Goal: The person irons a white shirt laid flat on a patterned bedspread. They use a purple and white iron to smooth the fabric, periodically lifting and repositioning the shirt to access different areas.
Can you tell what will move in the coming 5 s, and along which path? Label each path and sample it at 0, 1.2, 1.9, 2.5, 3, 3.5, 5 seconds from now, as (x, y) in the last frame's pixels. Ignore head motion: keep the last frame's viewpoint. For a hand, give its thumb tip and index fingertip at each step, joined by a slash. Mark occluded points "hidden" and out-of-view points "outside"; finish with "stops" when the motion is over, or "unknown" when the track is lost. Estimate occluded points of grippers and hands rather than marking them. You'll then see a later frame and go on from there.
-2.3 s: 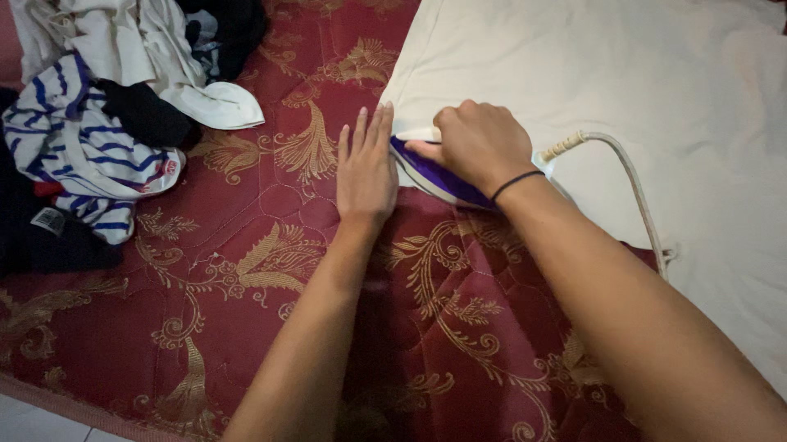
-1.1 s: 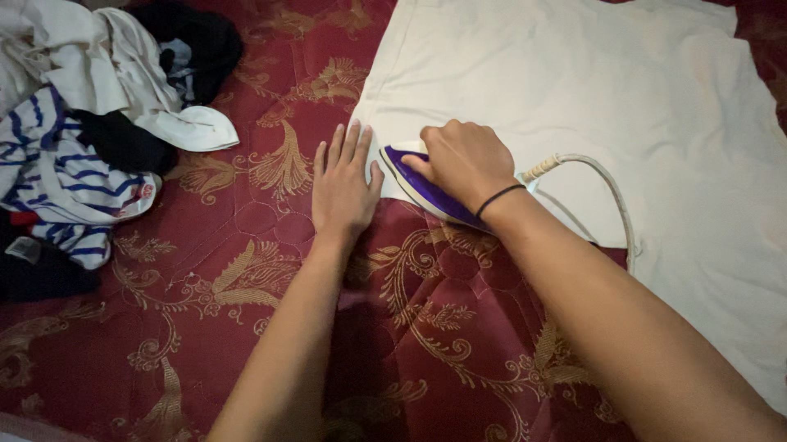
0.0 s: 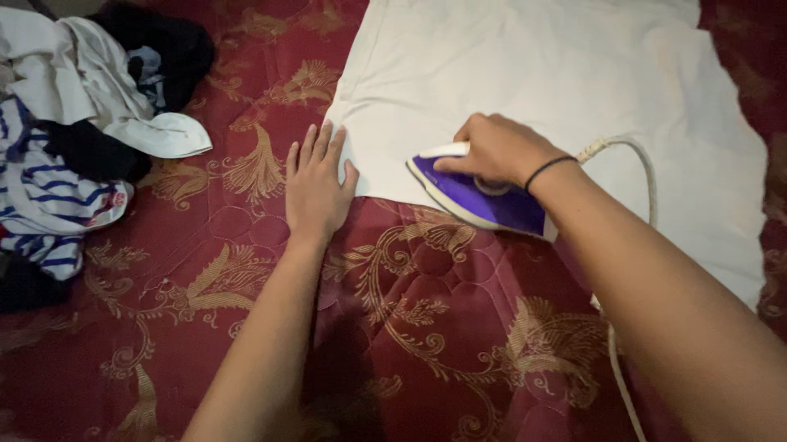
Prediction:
purple and white iron: (482, 190) (522, 174) (539, 181) (563, 158) (677, 187) (691, 220) (734, 241)
left hand: (348, 163)/(337, 127) (358, 150)/(349, 132) (467, 165)/(460, 126) (467, 167)/(461, 127) (478, 164)/(467, 122) (536, 203)/(548, 181) (616, 218)/(596, 162)
right hand: (432, 169)/(460, 148) (473, 146)/(502, 142) (494, 152)/(518, 145) (515, 139)/(540, 128) (615, 174)/(640, 155) (617, 203)/(639, 196) (660, 202)/(686, 212)

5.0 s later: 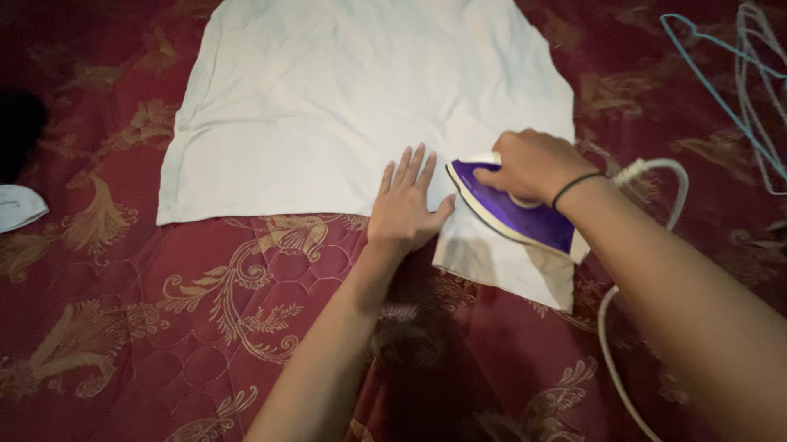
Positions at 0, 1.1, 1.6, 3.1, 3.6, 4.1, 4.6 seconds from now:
purple and white iron: (519, 204) (646, 167) (733, 80) (646, 96) stops
left hand: (453, 199)/(429, 151) (448, 203)/(447, 157) (451, 203)/(449, 159) (433, 181)/(431, 160) (271, 181)/(253, 144) (161, 207)/(125, 197) (172, 199)/(169, 209)
right hand: (480, 178)/(507, 182) (602, 132)/(632, 138) (752, 78)/(770, 73) (440, 158)/(444, 127) (481, 183)/(486, 150) (526, 232)/(578, 209) (555, 232)/(552, 234)

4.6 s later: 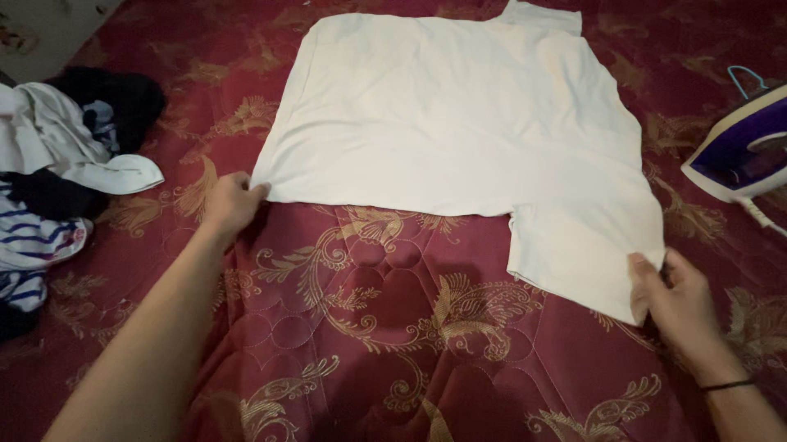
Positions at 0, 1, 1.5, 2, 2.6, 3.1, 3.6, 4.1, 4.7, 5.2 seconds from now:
purple and white iron: (748, 147) (748, 147) (748, 147) (748, 147) (748, 147) (748, 147) (748, 147) (748, 147) (748, 147) (781, 91)
white T-shirt: (461, 120) (460, 154) (456, 152) (467, 153) stops
left hand: (266, 187)/(261, 195) (240, 245)/(242, 257) (415, 250)/(408, 233) (567, 288)/(525, 226) (540, 287)/(566, 238) (675, 424)/(679, 346) (684, 418)/(684, 361) (563, 215)/(552, 175) (558, 228)/(552, 188) (551, 227)/(547, 188)
right hand: (637, 261)/(632, 263) (682, 317)/(654, 319) (677, 314)/(646, 315) (682, 315)/(648, 317) (666, 347)/(680, 340) (618, 194)/(634, 160) (626, 182)/(656, 152) (572, 214)/(585, 175) (785, 159)/outside (760, 111)/outside

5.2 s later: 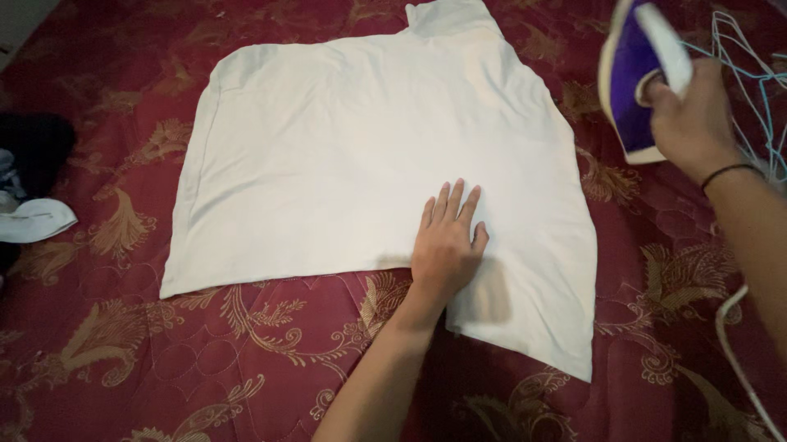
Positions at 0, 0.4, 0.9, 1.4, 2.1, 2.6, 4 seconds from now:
purple and white iron: (644, 79) (554, 195) (543, 205) (550, 200) (539, 210) (540, 183) (429, 175)
left hand: (481, 225)/(473, 187) (478, 228)/(459, 177) (473, 227)/(458, 188) (472, 229)/(460, 189) (470, 228)/(458, 189) (468, 227)/(459, 195) (365, 211)/(357, 173)
right hand: (655, 92)/(680, 79) (528, 165)/(565, 172) (504, 166)/(549, 174) (512, 164)/(551, 169) (504, 173)/(550, 179) (511, 143)/(555, 151) (403, 154)/(451, 153)

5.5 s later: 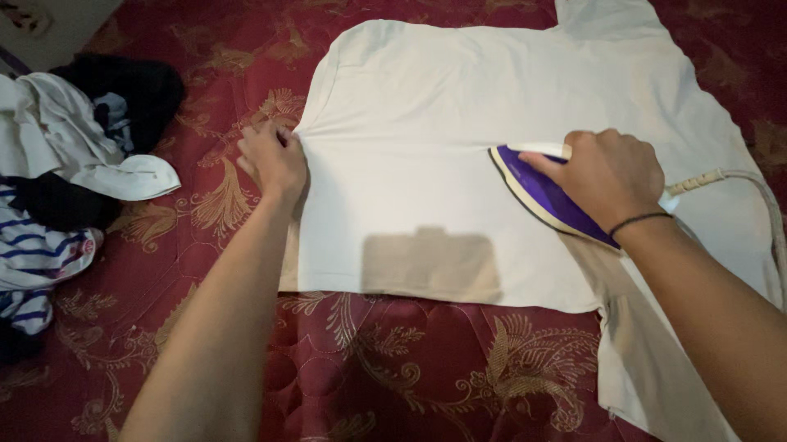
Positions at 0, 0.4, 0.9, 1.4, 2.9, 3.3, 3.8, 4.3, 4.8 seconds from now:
purple and white iron: (566, 192) (556, 196) (554, 254) (501, 229) (458, 235) (443, 184) (458, 212) (449, 221) (432, 181)
left hand: (296, 136)/(291, 136) (357, 152)/(348, 132) (374, 209)/(363, 166) (350, 214)/(338, 171) (344, 214)/(330, 173) (342, 215)/(328, 173) (338, 207)/(325, 172) (314, 149)/(319, 136) (305, 140)/(308, 122)
right hand: (521, 163)/(576, 174) (514, 171)/(565, 191) (503, 242)/(547, 232) (453, 208)/(508, 202) (414, 216)/(441, 195) (406, 153)/(437, 140) (414, 193)/(445, 182) (407, 206)/(435, 187) (389, 161)/(430, 158)

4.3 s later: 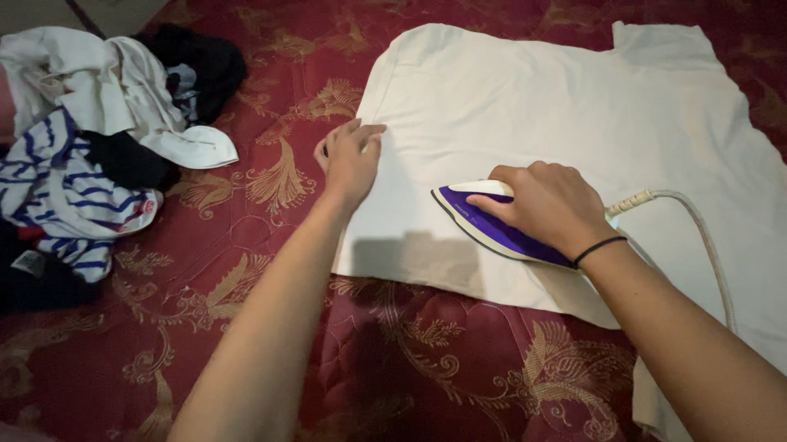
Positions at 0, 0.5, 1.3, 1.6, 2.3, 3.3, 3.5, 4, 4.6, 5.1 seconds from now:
purple and white iron: (510, 223) (494, 184) (501, 223) (479, 243) (452, 185) (451, 239) (451, 236) (445, 237) (414, 174) (420, 208)
left hand: (377, 142)/(381, 131) (368, 132)/(373, 116) (403, 201)/(402, 163) (372, 211)/(362, 167) (371, 212)/(361, 170) (366, 210)/(353, 169) (365, 209)/(353, 169) (364, 211)/(350, 168) (369, 212)/(354, 172) (367, 213)/(343, 168)
right hand: (471, 204)/(497, 189) (454, 160)/(492, 161) (456, 204)/(489, 188) (434, 231)/(462, 217) (417, 155)/(451, 146) (414, 214)/(444, 198) (417, 211)/(450, 194) (409, 214)/(416, 192) (386, 145)/(402, 136) (384, 184)/(395, 173)

